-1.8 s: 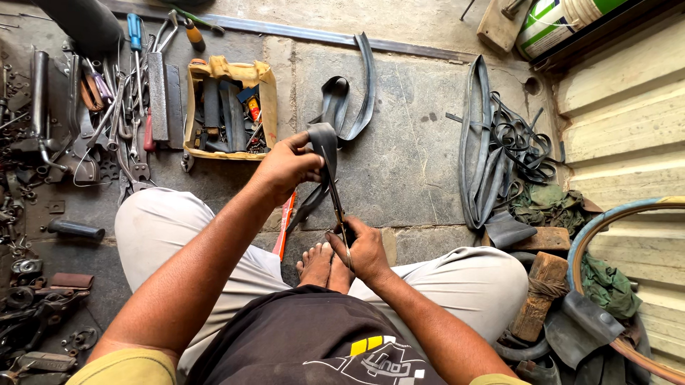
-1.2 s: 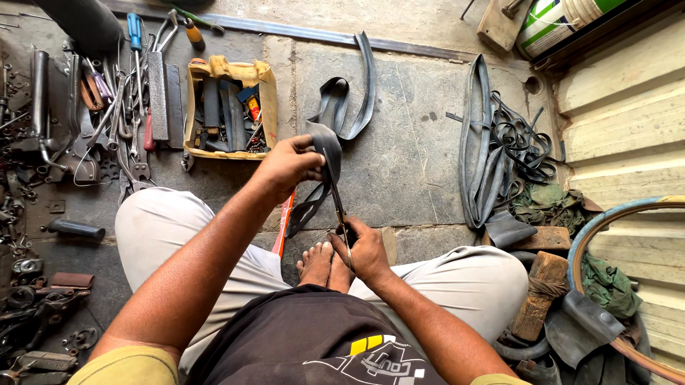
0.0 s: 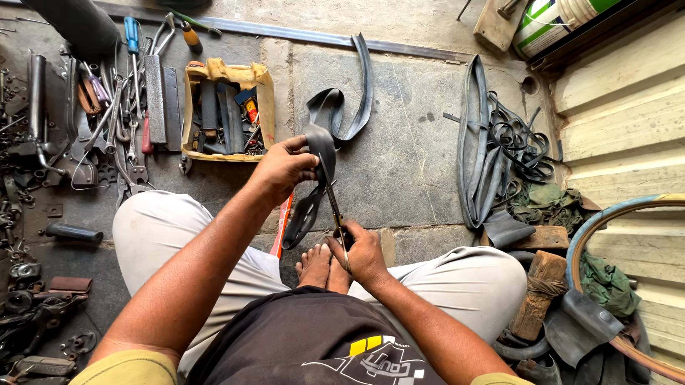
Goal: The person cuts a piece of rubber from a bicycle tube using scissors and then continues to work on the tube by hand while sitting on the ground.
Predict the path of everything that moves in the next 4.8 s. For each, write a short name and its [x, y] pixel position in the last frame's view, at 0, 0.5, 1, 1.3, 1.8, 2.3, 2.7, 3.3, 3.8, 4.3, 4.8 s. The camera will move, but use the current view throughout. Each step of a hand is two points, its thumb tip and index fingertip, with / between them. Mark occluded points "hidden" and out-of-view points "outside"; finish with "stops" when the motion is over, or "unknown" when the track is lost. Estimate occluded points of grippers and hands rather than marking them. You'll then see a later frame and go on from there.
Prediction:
large metal scissors: [337, 215] [337, 215] [338, 215] [339, 215] [339, 215] [339, 215] [338, 214] [341, 207] [338, 202] [331, 201] [330, 205]
left hand: [317, 160]/[323, 143] [316, 161]/[324, 149] [315, 163]/[323, 148] [321, 175]/[327, 156] [321, 172]/[328, 150] [321, 168]/[328, 151] [315, 161]/[323, 145] [319, 160]/[326, 141] [318, 160]/[325, 147] [313, 154]/[317, 135] [312, 156]/[318, 139]
right hand: [325, 240]/[337, 232] [327, 240]/[337, 230] [327, 240]/[338, 230] [326, 240]/[339, 228] [325, 241]/[338, 231] [326, 241]/[339, 232] [328, 241]/[338, 226] [330, 232]/[343, 220] [327, 230]/[339, 211] [321, 232]/[332, 218] [318, 233]/[330, 221]

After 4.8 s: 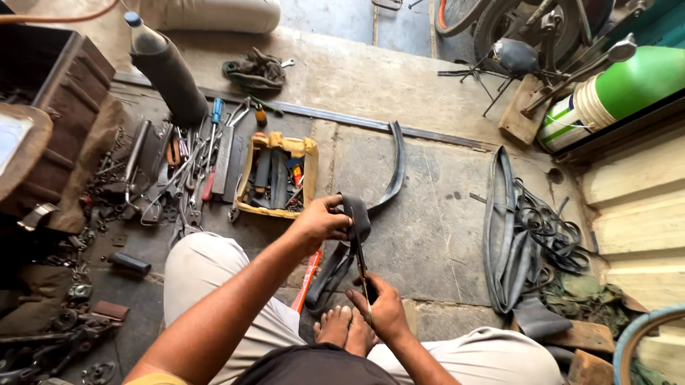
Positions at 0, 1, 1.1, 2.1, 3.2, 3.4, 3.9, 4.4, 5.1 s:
left hand: [351, 220]/[357, 206] [354, 219]/[356, 211] [355, 221]/[358, 213] [353, 229]/[359, 217] [352, 229]/[358, 220] [354, 236]/[361, 223] stops

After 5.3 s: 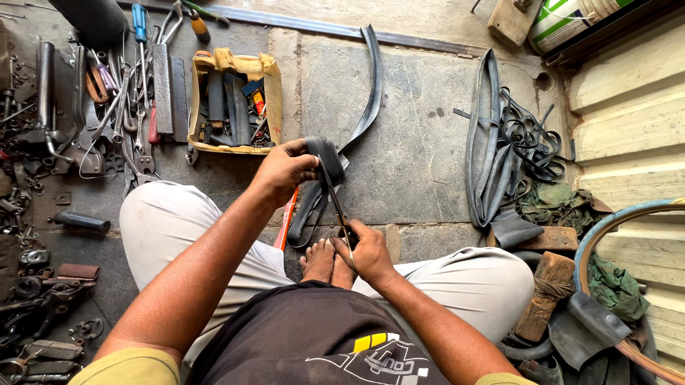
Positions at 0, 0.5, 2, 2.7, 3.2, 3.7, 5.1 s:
left hand: [317, 161]/[324, 149] [317, 160]/[325, 147] [326, 154]/[332, 137] [327, 161]/[332, 142] [323, 158]/[328, 139] stops

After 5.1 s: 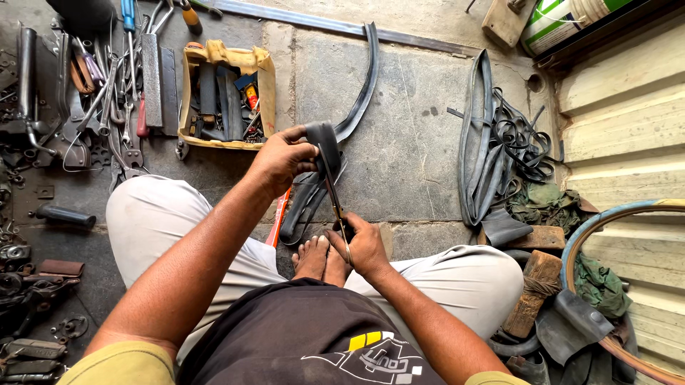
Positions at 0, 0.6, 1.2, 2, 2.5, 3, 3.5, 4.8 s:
left hand: [317, 152]/[321, 130] [320, 152]/[325, 129] [318, 153]/[323, 129] [324, 163]/[330, 137] [325, 166]/[332, 140] [324, 164]/[330, 141] [323, 165]/[331, 144] [320, 160]/[328, 143]

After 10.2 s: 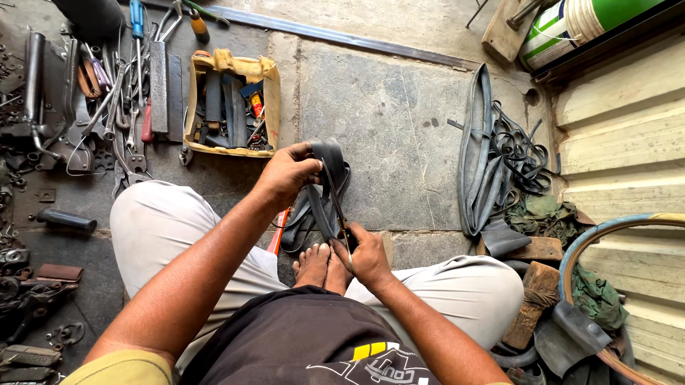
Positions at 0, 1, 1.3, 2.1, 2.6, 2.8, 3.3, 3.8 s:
large metal scissors: [340, 215] [340, 216] [340, 217] [339, 229] [338, 217] [341, 217] [342, 217] [330, 213]

